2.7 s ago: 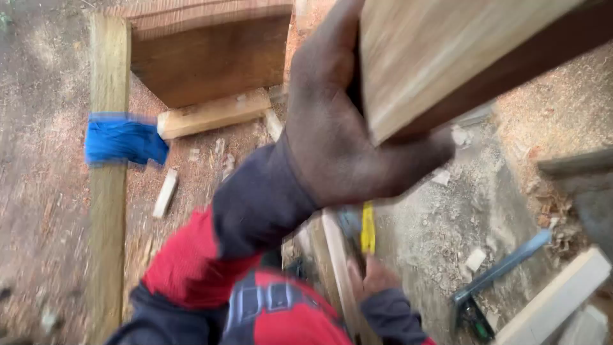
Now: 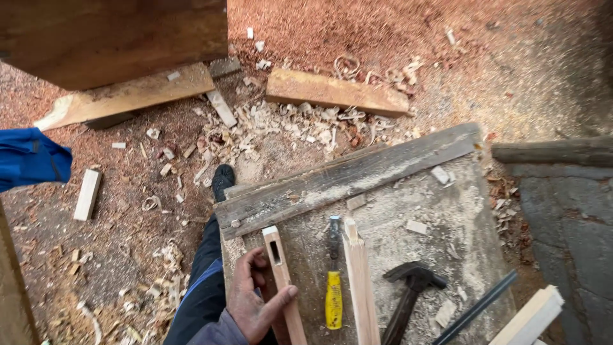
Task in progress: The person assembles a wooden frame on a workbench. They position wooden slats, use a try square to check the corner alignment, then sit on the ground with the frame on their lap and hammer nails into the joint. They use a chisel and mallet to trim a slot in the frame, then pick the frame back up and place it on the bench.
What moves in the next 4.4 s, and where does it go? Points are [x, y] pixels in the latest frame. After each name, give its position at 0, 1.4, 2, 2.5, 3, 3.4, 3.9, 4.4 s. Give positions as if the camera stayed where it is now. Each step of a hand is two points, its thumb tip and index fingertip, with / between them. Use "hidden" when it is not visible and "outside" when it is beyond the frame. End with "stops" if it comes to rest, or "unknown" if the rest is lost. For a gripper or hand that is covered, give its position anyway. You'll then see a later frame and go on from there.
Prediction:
wooden slat with a mortise slot: [289, 307] outside outside outside outside outside outside outside
wooden slat with tenon ends: hidden outside [439, 282] [459, 250] [461, 224] [469, 268] stops
yellow-handled chisel: [333, 275] [333, 275] [333, 275] [333, 275] [333, 275] [333, 275] [369, 327] [301, 336]
left hand: [291, 290]/[260, 247] outside/[395, 324] outside [312, 338]/[268, 281] [320, 331]/[284, 270] outside/[318, 305] outside outside

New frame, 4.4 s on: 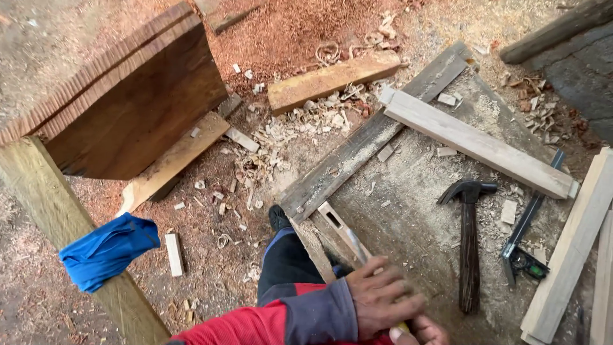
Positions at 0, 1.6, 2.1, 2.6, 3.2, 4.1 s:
wooden slat with a mortise slot: [362, 255] [390, 292] [356, 262] [376, 270] [369, 265] [369, 265]
yellow-handled chisel: [369, 264] hidden outside outside [321, 274] [315, 235]
claw hammer with dark handle: [469, 225] [469, 225] [469, 225] [469, 225] [468, 187] [412, 209]
right hand: [399, 326]/[397, 304] [365, 237]/[378, 223] [360, 248]/[369, 234] [377, 256]/[380, 242] [453, 206]/[458, 200] [435, 221]/[411, 190]

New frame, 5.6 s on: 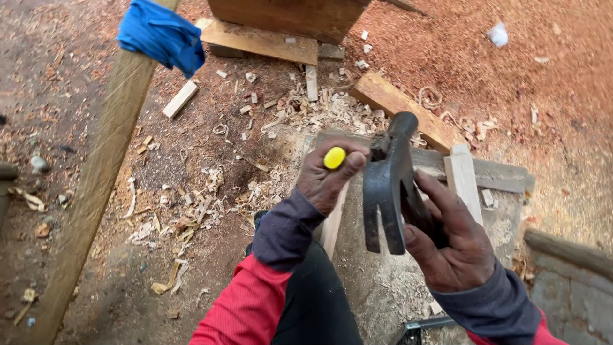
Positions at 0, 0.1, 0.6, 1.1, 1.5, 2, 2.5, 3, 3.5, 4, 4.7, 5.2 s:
yellow-handled chisel: [334, 158] [321, 154] [357, 146] [366, 162] [352, 218] [366, 161] [352, 145] [370, 158] [383, 171] [379, 180] [360, 177] [355, 173]
claw hammer with dark handle: [397, 192] [415, 193] [452, 213] [415, 306] outside [418, 329] [427, 303] [434, 294] [431, 240] [441, 198] [416, 197] [414, 194]
left hand: [359, 159]/[364, 152] [350, 154]/[352, 154] [378, 154]/[378, 141] [411, 168]/[371, 156] [408, 221]/[363, 211] [389, 175]/[388, 154] [390, 148]/[361, 150] [400, 172]/[373, 164] [409, 190]/[385, 175] [394, 197]/[392, 179] [374, 199]/[376, 175] [365, 190]/[361, 173]
right hand: [409, 234]/[421, 178] [413, 233]/[429, 179] [414, 248]/[432, 210] [370, 319]/[380, 288] outside [369, 344]/[383, 330] [378, 320]/[391, 308] [379, 310]/[393, 297] [416, 272]/[398, 260] [421, 237]/[417, 236] [400, 230]/[420, 228] [392, 226]/[417, 224]

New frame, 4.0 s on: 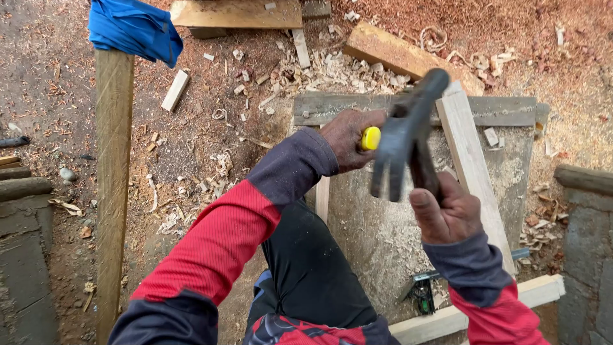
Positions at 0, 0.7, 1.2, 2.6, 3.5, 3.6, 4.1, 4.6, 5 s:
yellow-handled chisel: [370, 139] [354, 140] [350, 137] [356, 130] [344, 159] [351, 144] [359, 111] [362, 118] [368, 127]
claw hammer with dark handle: [412, 144] [374, 137] [373, 134] [422, 158] [367, 157] [372, 142] [393, 148] [412, 146] [404, 140]
left hand: [387, 155]/[383, 136] [370, 160]/[371, 135] [362, 153]/[358, 136] [386, 149]/[357, 140] [364, 161]/[364, 137] [363, 161]/[363, 140] [373, 127]/[376, 112] [389, 134]/[365, 125] [389, 146]/[384, 128]
right hand: [413, 193]/[413, 194] [391, 188]/[417, 184] [383, 186]/[413, 181] [416, 206]/[418, 205] [384, 192]/[411, 186] [383, 193]/[410, 187] [395, 195]/[415, 196] [414, 198]/[424, 201] [409, 190]/[423, 194]

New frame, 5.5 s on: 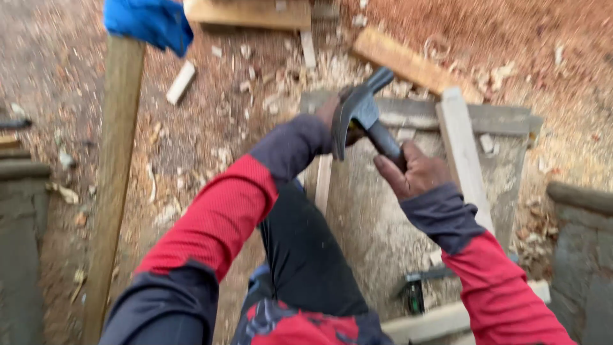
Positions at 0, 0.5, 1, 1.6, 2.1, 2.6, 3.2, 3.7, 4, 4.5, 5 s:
yellow-handled chisel: [351, 126] [337, 120] [305, 70] [295, 95] [297, 105] [295, 108] [320, 127] [317, 139] [315, 148] [312, 162] [306, 129]
claw hammer with dark handle: [369, 120] [351, 111] [413, 155] [397, 150] [385, 140] [348, 118] [320, 112] [332, 119] [332, 111] [344, 138] [361, 127]
left hand: [366, 134]/[367, 114] [354, 137]/[355, 126] [341, 86]/[323, 77] [317, 89]/[317, 94] [318, 97]/[319, 104] [315, 100]/[318, 103] [337, 114]/[336, 99] [335, 123]/[334, 107] [338, 121]/[339, 112] [338, 163]/[327, 158] [331, 130]/[320, 134]
right hand: [380, 167]/[398, 167] [365, 165]/[389, 166] [397, 190]/[403, 187] [392, 184]/[397, 157] [385, 178]/[391, 144] [358, 165]/[371, 114] [346, 155]/[336, 116] [350, 161]/[341, 123] [353, 159]/[349, 124] [357, 175]/[357, 136] [371, 172]/[375, 131]

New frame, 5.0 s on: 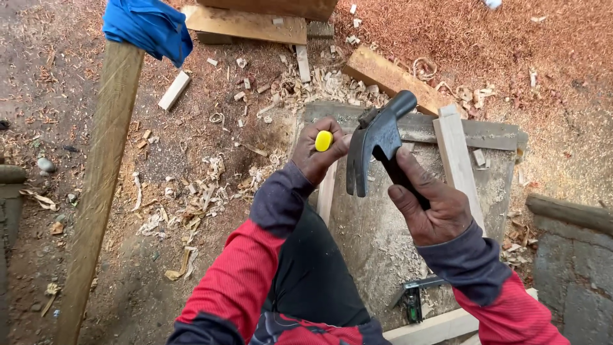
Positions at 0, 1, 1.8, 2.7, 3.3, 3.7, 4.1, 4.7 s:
yellow-handled chisel: [324, 141] [329, 136] hidden [328, 131] [321, 130] [317, 129] [332, 148] [338, 151]
claw hammer with dark handle: [386, 146] [380, 140] [355, 128] [369, 140] [356, 134] [357, 137] [346, 136] [353, 143]
left hand: [350, 144]/[337, 146] [352, 136]/[342, 137] [354, 135]/[353, 129] [351, 135]/[351, 124] [341, 136]/[344, 122] [340, 129]/[344, 113] [340, 127]/[345, 117] [356, 146]/[353, 131]
right hand: [394, 191]/[400, 151] [389, 185]/[394, 146] [368, 174]/[364, 137] [379, 181]/[382, 143] [373, 186]/[371, 147] [373, 187]/[373, 146] [369, 180]/[364, 140] [374, 180]/[372, 142]

